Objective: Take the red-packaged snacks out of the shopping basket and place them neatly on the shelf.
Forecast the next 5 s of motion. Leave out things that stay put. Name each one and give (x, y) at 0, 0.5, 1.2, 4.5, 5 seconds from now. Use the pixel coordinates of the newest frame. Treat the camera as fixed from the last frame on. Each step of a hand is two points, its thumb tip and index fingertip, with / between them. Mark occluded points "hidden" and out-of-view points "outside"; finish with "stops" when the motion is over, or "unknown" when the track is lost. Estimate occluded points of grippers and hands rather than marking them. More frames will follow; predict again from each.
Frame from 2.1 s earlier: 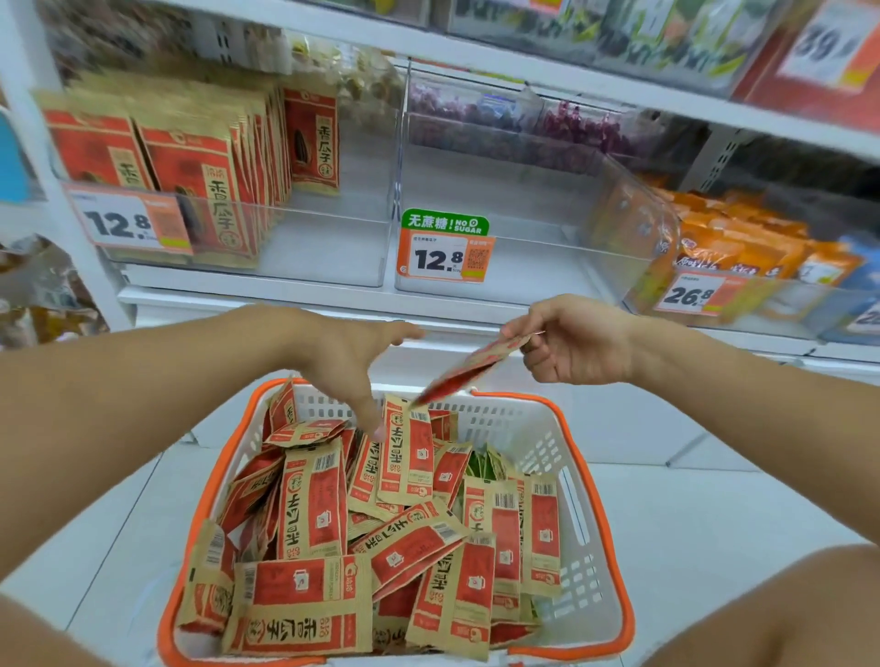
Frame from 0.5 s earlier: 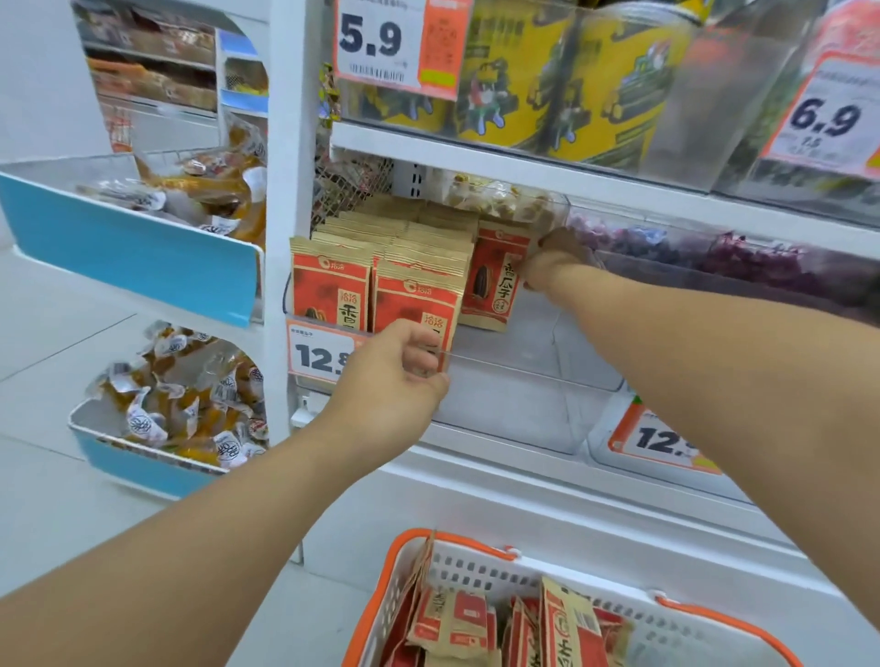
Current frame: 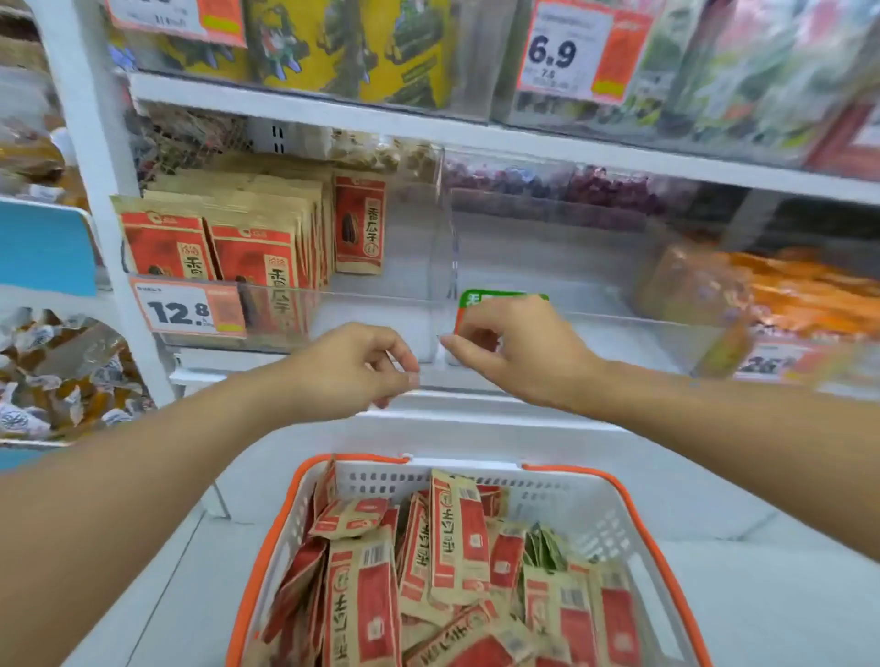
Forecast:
red sunflower seed packet: (560, 616) (560, 616) (568, 472) (358, 226) (358, 226)
red sunflower seed packet: (615, 612) (615, 612) (615, 612) (611, 645) (591, 466)
left hand: (418, 379)/(414, 377) (509, 542)/(509, 529) (535, 447)/(489, 523) unknown
right hand: (444, 334)/(472, 352) (639, 619)/(616, 580) (580, 453)/(601, 467) outside/(593, 580) (582, 447)/(599, 451)

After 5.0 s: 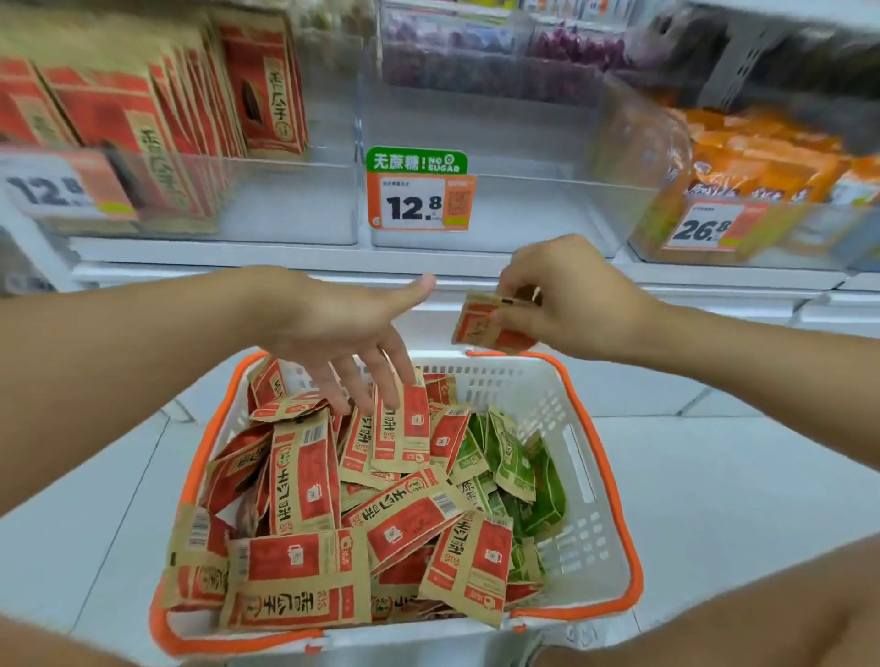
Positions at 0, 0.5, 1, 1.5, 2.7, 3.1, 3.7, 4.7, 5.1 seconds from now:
red sunflower seed packet: (492, 322) (318, 147) (243, 43) (264, 96) (266, 105) (266, 105) (266, 105) (266, 105) hidden
red sunflower seed packet: (470, 564) (470, 564) (470, 564) (470, 564) (470, 564) (470, 558) (480, 499) (202, 25) (248, 95)
left hand: (438, 273)/(415, 383) (345, 204)/(353, 177) (222, 161)/(187, 114) (193, 193)/(171, 148) (337, 374)/(340, 369) (378, 414)/(379, 406) (391, 418)/(387, 401) (234, 158)/(197, 120) (222, 173)/(195, 138)
right hand: (487, 306)/(508, 311) (374, 166)/(399, 101) (302, 66)/(278, 46) (268, 67)/(303, 54) (404, 355)/(420, 355) (467, 538)/(438, 466) (488, 485)/(467, 478) (321, 25)/(288, 5) (277, 72)/(296, 62)

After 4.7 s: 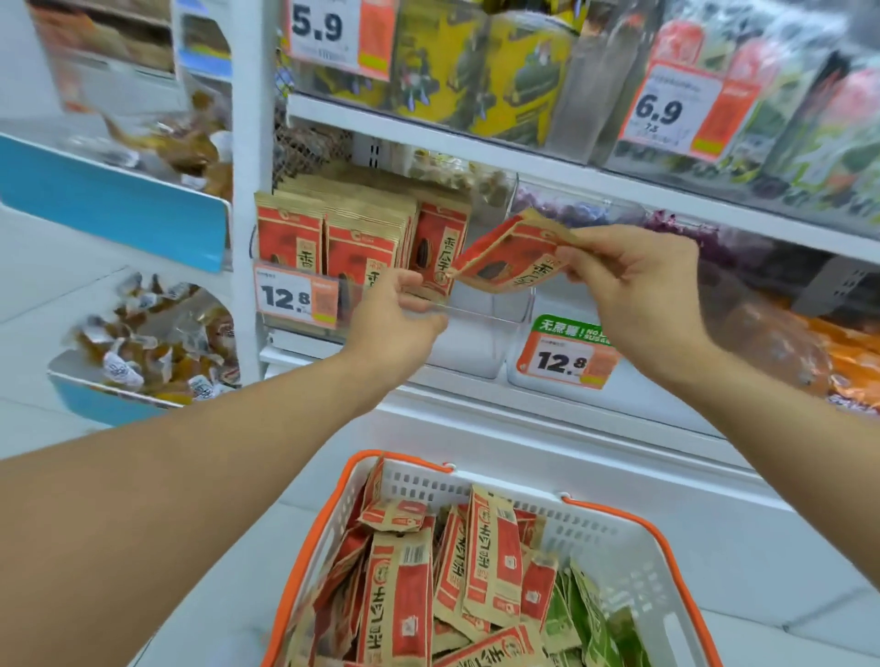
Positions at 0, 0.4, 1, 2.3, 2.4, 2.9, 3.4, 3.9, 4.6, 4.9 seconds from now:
red sunflower seed packet: (509, 254) (437, 249) (433, 251) (433, 262) (433, 262) (433, 262) (433, 262) hidden hidden hidden
red sunflower seed packet: (393, 514) (393, 514) (393, 514) (390, 513) (398, 501) (496, 278) (449, 196) (439, 260) stops
left hand: (447, 310)/(425, 278) (430, 317)/(414, 287) (426, 330)/(414, 307) (394, 496)/(380, 482) (385, 496)/(370, 476) (466, 331)/(458, 312) (414, 319)/(402, 300) (403, 324)/(389, 306) (423, 368)/(407, 357) (357, 503)/(340, 490)
right hand: (563, 248)/(547, 236) (459, 235)/(472, 229) (444, 261)/(465, 245) (402, 535)/(409, 510) (417, 496)/(421, 506) (554, 264)/(535, 263) (495, 154)/(485, 169) (462, 231)/(465, 243) (461, 227)/(471, 243) (379, 509)/(390, 474)

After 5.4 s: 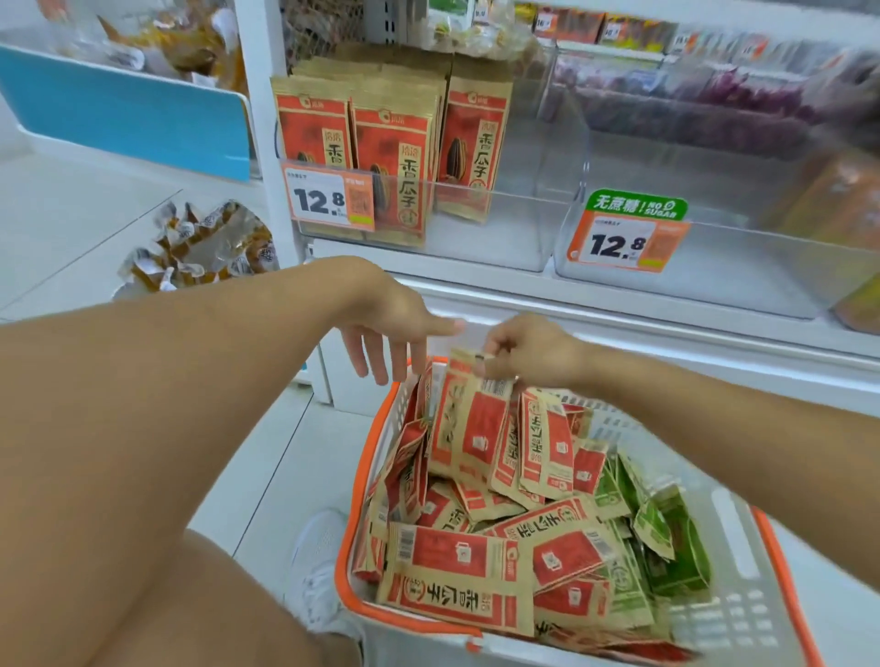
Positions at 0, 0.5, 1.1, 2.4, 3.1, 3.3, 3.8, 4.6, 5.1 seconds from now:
red sunflower seed packet: (470, 419) (572, 187) (592, 95) (471, 145) (471, 145) (471, 145) (471, 145) hidden hidden
red sunflower seed packet: (417, 399) (417, 399) (417, 399) (417, 399) (424, 395) (476, 335) (553, 152) (462, 170) (466, 164)
left hand: (471, 322)/(418, 376) (587, 213)/(583, 203) (516, 190)/(465, 149) (437, 335)/(415, 330) (407, 362)/(391, 350) (449, 361)/(448, 320) (511, 199)/(509, 186) (430, 206)/(416, 191) (455, 287)/(438, 289)
right hand: (477, 372)/(495, 374) (580, 257)/(591, 249) (610, 99)/(604, 77) (453, 216)/(474, 218) (440, 363)/(441, 368) (488, 281)/(490, 282) (612, 148)/(602, 133) (470, 137)/(488, 123) (492, 158)/(509, 172)

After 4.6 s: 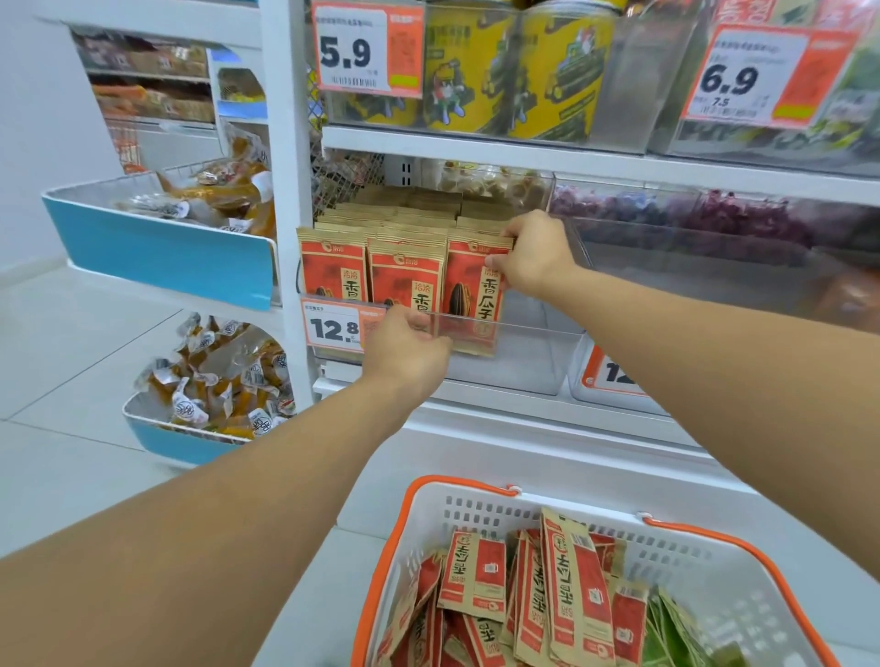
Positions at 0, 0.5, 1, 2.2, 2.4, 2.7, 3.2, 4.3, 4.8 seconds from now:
red sunflower seed packet: (577, 586) (577, 586) (567, 575) (479, 302) (472, 299) (475, 302) (476, 301) (476, 301) hidden
red sunflower seed packet: (418, 589) (418, 589) (418, 589) (418, 589) (418, 589) (418, 589) (418, 589) (508, 358) (494, 279)
left hand: (444, 335)/(430, 319) (470, 417)/(452, 417) (461, 518)/(444, 505) (445, 354)/(416, 323) (442, 368)/(420, 336) (446, 375)/(421, 340) (473, 387)/(442, 353) (502, 411)/(504, 399) (456, 349)/(431, 324)
right hand: (482, 264)/(498, 251) (504, 298)/(522, 311) (534, 593)/(557, 540) (491, 283)/(498, 262) (477, 279)/(493, 251) (481, 315)/(509, 255) (483, 300)/(534, 232) (543, 347)/(532, 334) (515, 277)/(511, 261)

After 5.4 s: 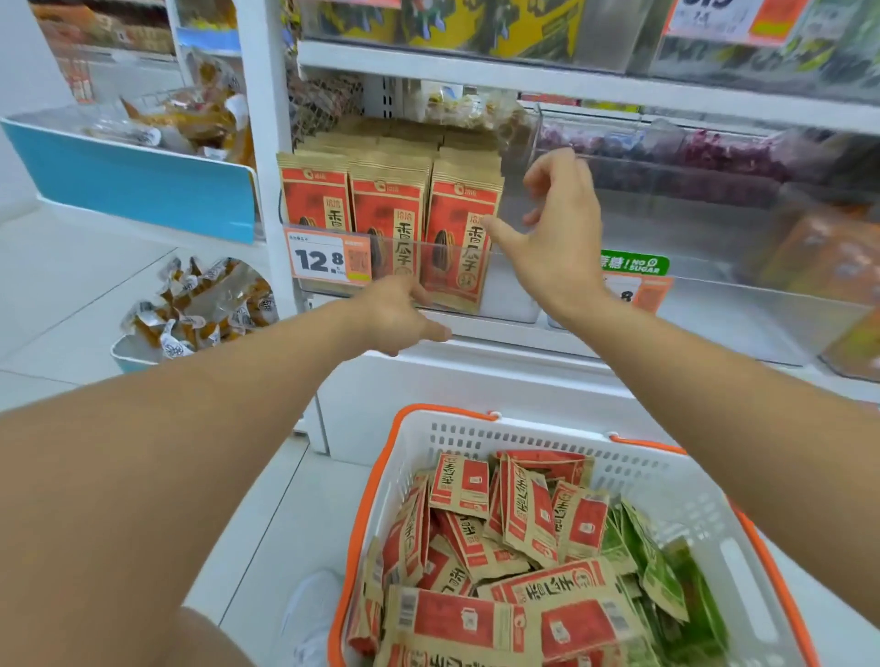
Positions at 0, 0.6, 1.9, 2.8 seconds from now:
red sunflower seed packet: (528, 512) (523, 507) (456, 227) (462, 232)
left hand: (454, 330)/(431, 306) (460, 422)/(446, 415) (451, 299)/(438, 241) (469, 260)/(459, 211)
right hand: (483, 217)/(527, 191) (523, 508)/(499, 465) (478, 181)/(487, 184) (551, 138)/(487, 181)

